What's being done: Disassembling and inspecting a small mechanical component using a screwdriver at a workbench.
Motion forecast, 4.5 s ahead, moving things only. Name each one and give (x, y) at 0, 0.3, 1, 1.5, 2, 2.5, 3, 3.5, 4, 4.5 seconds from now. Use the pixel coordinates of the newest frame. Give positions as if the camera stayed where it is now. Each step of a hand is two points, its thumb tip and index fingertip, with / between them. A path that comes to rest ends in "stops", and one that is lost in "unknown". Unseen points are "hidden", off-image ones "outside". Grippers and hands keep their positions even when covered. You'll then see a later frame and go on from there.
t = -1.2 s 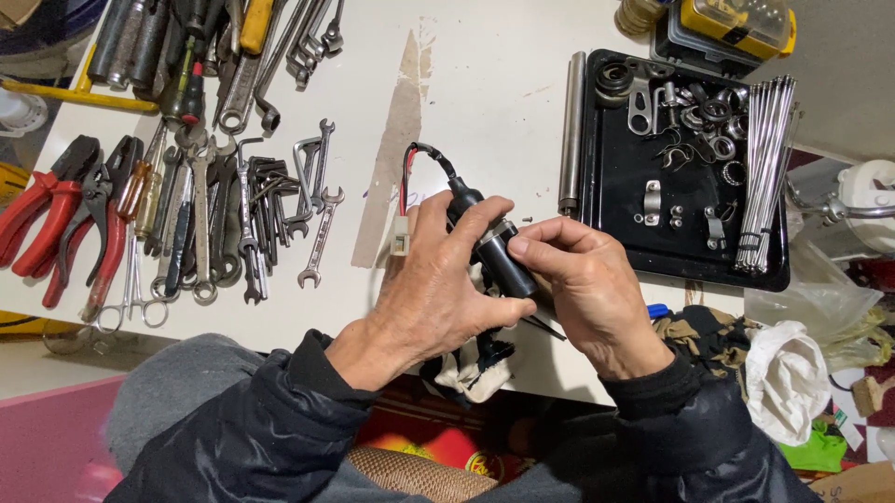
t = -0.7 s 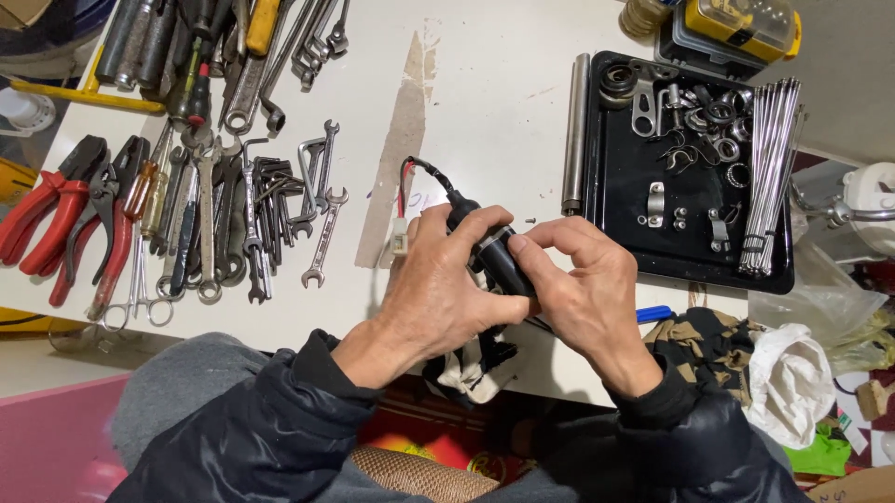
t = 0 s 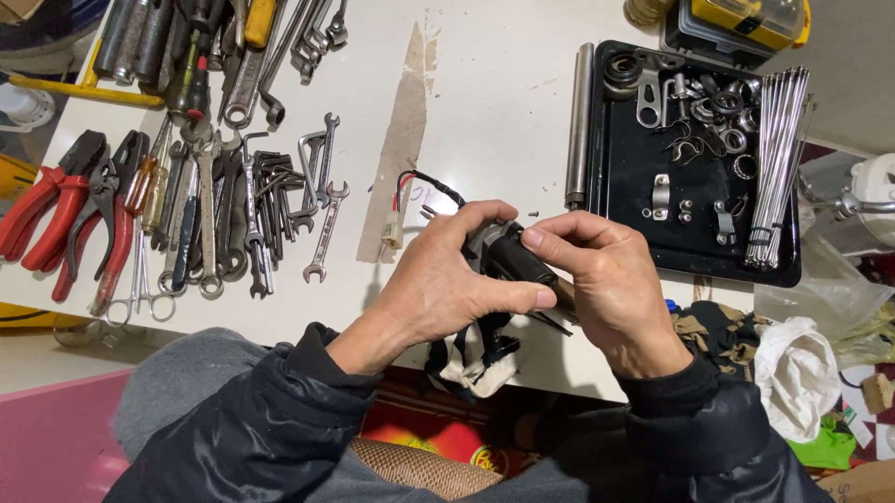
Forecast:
black cylindrical ignition switch with wire and white connector: (506, 254) (508, 256) (508, 258) (506, 260) (505, 258) (506, 254) (507, 255) (506, 254) (477, 223) (454, 205)
left hand: (545, 298)/(518, 221) (545, 299)/(521, 222) (543, 289)/(524, 225) (541, 300)/(521, 230) (542, 299)/(523, 229) (541, 288)/(525, 220) (543, 298)/(521, 224) (543, 295)/(527, 221) (495, 196)/(486, 178) (469, 162)/(457, 163)
right hand: (527, 234)/(532, 235) (530, 242)/(534, 242) (533, 243)/(534, 241) (528, 246)/(532, 245) (527, 241)/(534, 240) (531, 234)/(532, 239) (529, 242)/(529, 238) (529, 240)/(534, 238) (560, 210)/(558, 208) (540, 218)/(537, 212)

